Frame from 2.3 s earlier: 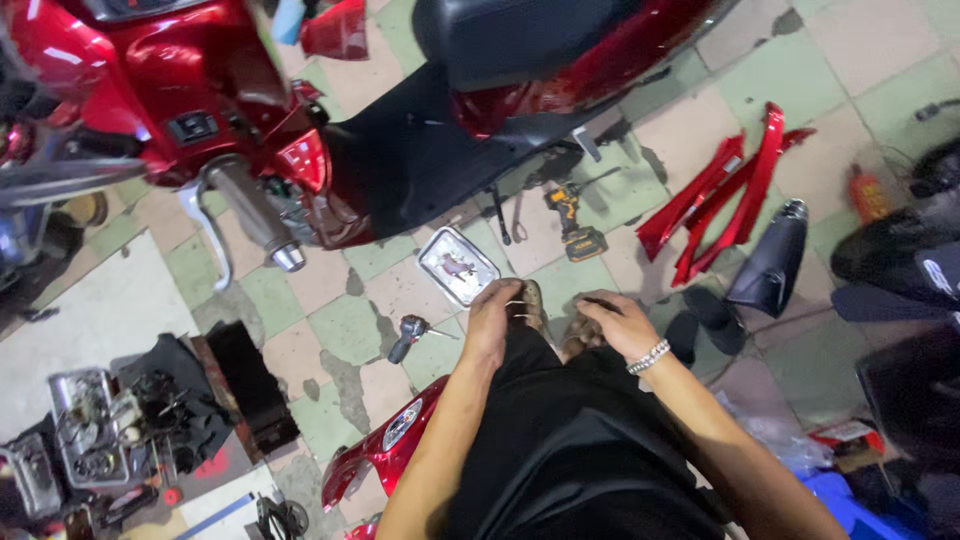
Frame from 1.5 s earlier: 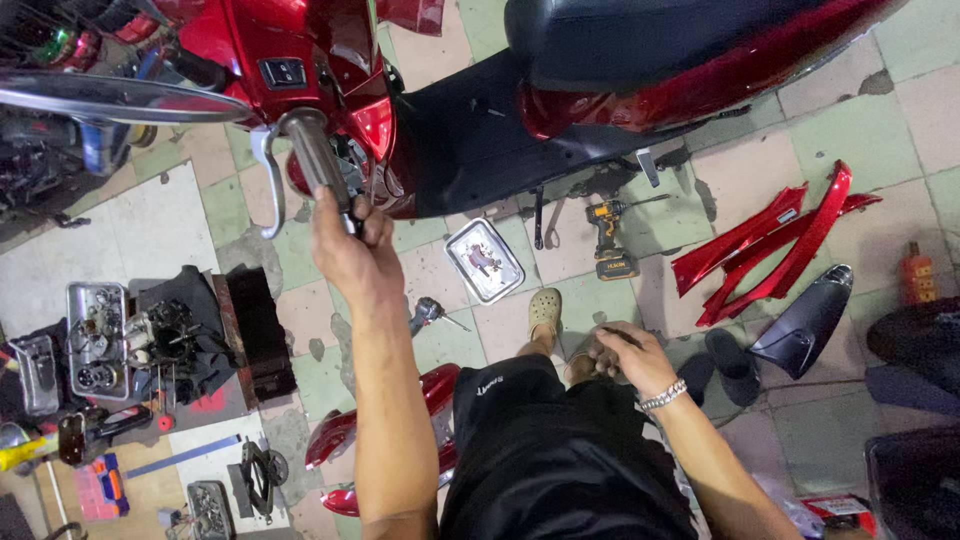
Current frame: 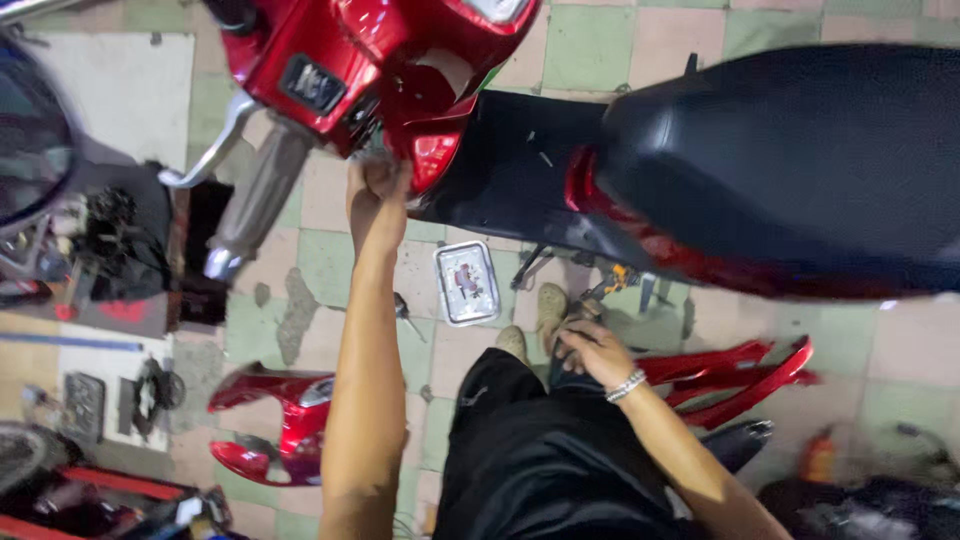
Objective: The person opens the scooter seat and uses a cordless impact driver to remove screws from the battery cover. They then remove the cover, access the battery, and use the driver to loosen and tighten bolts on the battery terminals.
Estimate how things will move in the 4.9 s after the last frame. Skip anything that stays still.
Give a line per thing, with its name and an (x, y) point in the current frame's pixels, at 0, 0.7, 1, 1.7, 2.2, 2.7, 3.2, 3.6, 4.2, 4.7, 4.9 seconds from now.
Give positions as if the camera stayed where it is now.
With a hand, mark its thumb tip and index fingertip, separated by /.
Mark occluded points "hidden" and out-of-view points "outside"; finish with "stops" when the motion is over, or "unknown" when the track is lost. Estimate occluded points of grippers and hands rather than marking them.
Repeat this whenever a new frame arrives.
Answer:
left hand: (405, 165)/(387, 156) (429, 151)/(426, 147) (434, 156)/(427, 149) (401, 150)/(401, 145) (425, 161)/(396, 144) (468, 337)/(473, 329) (568, 334)/(571, 323) (578, 463)/(582, 453) outside outside outside
right hand: (566, 334)/(559, 333) (631, 152)/(629, 125) (629, 154)/(628, 125) (627, 155)/(630, 129) (633, 161)/(635, 138) (563, 346)/(570, 328) (558, 386)/(565, 379) (556, 476)/(562, 470) outside outside outside

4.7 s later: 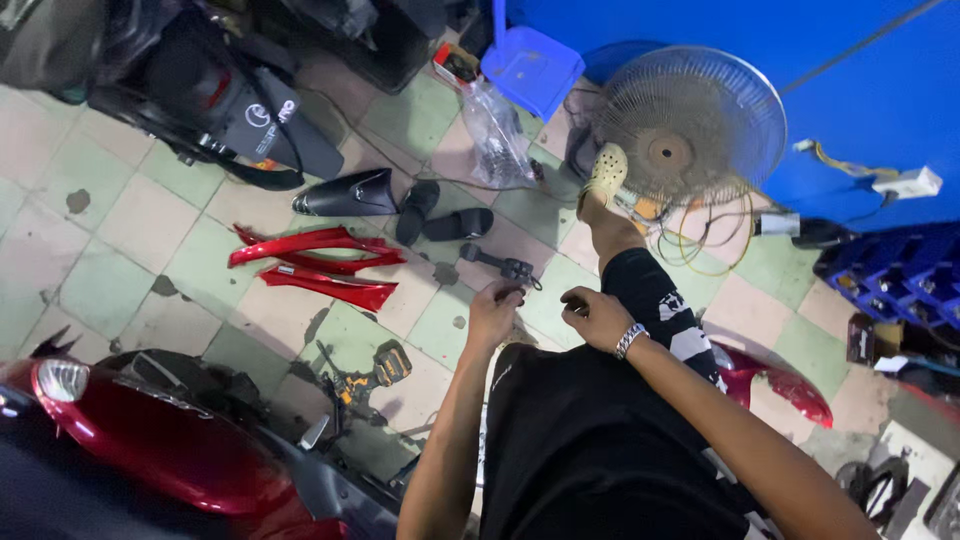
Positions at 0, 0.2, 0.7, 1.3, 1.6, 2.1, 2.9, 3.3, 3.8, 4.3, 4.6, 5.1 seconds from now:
left hand: (517, 295)/(519, 286) (514, 304)/(514, 294) (446, 361)/(440, 352) (391, 498)/(391, 494) outside outside outside outside outside outside outside outside
right hand: (564, 315)/(564, 302) (551, 309)/(551, 295) (475, 341)/(468, 327) (344, 451)/(341, 448) outside outside outside outside outside outside outside outside

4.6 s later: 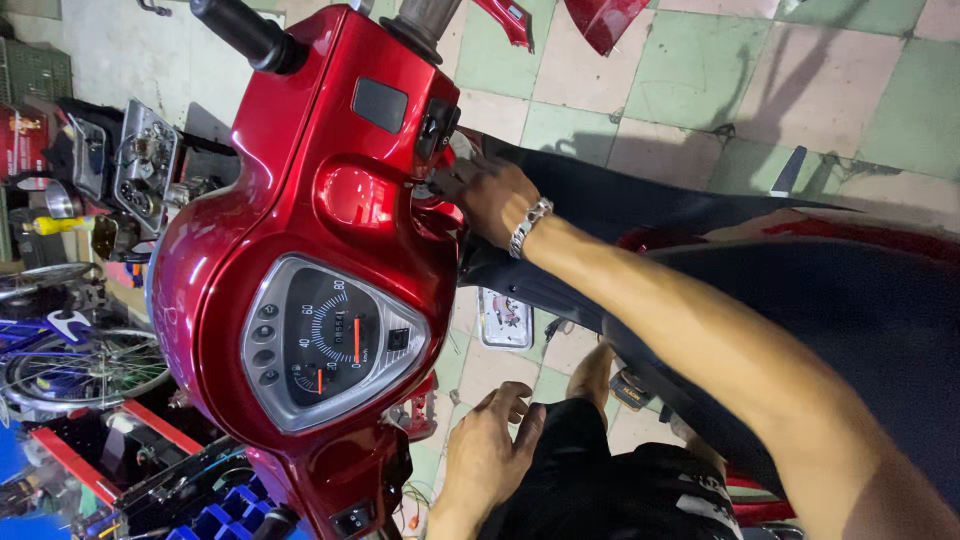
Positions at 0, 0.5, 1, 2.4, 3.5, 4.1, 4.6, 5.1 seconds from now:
black scooter seat: (847, 360) (847, 360) (847, 360) outside (457, 180) (458, 157) stops
left hand: (539, 413)/(525, 394) (529, 421)/(514, 401) (550, 440)/(539, 416) outside (569, 450)/(558, 423) (628, 485)/(625, 452) outside/(656, 530) outside
right hand: (463, 203)/(441, 180) (433, 170)/(434, 165) (443, 181)/(428, 176) outside outside outside/(508, 537) outside outside

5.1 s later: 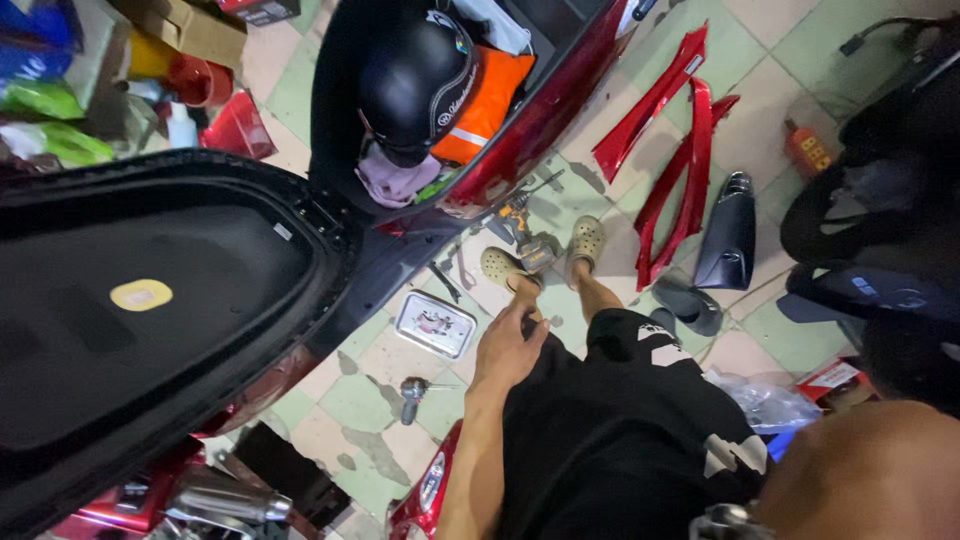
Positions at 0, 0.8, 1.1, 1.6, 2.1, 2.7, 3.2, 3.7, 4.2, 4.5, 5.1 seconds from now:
yellow and black cordless impact driver: (523, 235) (523, 235) (523, 235) (536, 254) (542, 272) (680, 49) outside outside outside outside outside
left hand: (546, 322)/(531, 307) (518, 386)/(503, 335) (529, 266)/(510, 263) (551, 253)/(538, 250) (576, 307)/(571, 283) (498, 166)/(497, 153) (530, 25)/(527, 21) outside outside outside outside
right hand: outside/(410, 515) (527, 402)/(528, 381) (550, 310)/(555, 294) (567, 285)/(576, 269) (566, 310)/(572, 281) (676, 73)/(705, 51) outside outside outside outside outside

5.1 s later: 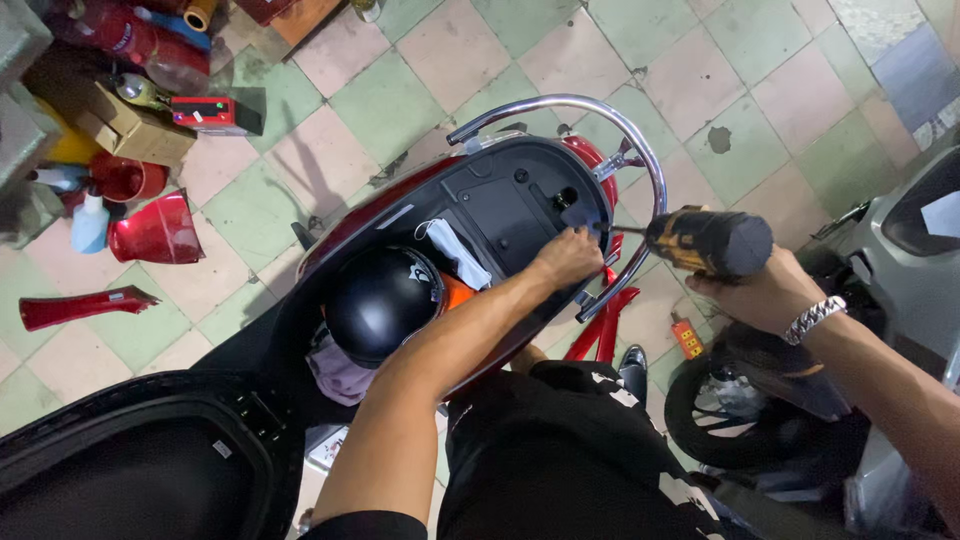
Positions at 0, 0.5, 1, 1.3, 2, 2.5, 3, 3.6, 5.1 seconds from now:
yellow and black cordless impact driver: (727, 267) (725, 233) (643, 199) (622, 194) (585, 149) (607, 166) (668, 243) (683, 298) hidden
left hand: (586, 253)/(580, 251) (574, 238)/(572, 232) (585, 255)/(579, 245) (591, 248)/(586, 240) (539, 244)/(541, 235) (506, 202)/(500, 193) (528, 178)/(527, 179) (475, 208)/(488, 217) (390, 490)/(396, 486)
right hand: (692, 284)/(701, 244) (674, 251)/(678, 217) (614, 219)/(619, 199) (598, 214)/(611, 187) (588, 175)/(607, 159) (592, 193)/(619, 174) (632, 259)/(633, 210) (655, 333)/(654, 311) (430, 487)/(437, 483)

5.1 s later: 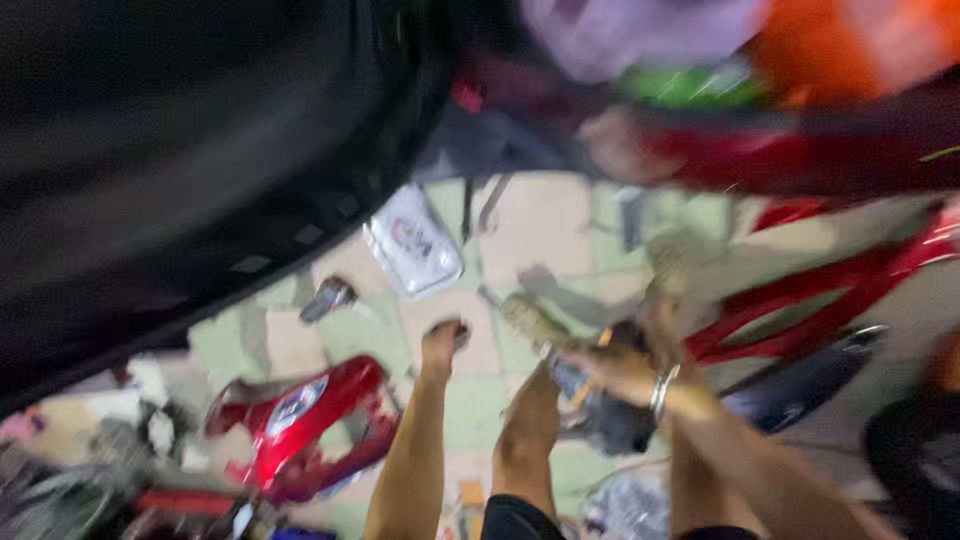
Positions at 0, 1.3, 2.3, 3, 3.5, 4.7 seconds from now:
dark cordless impact wrench with large battery: (612, 390) outside outside outside outside outside
lilac cloth: (638, 33) (644, 108) (660, 97) (649, 99) (718, 104) (678, 108)
left hand: (454, 318)/(462, 319) outside (741, 22)/outside (710, 20)/outside outside outside
right hand: (551, 349)/(550, 348) outside outside outside outside (646, 31)/(656, 15)

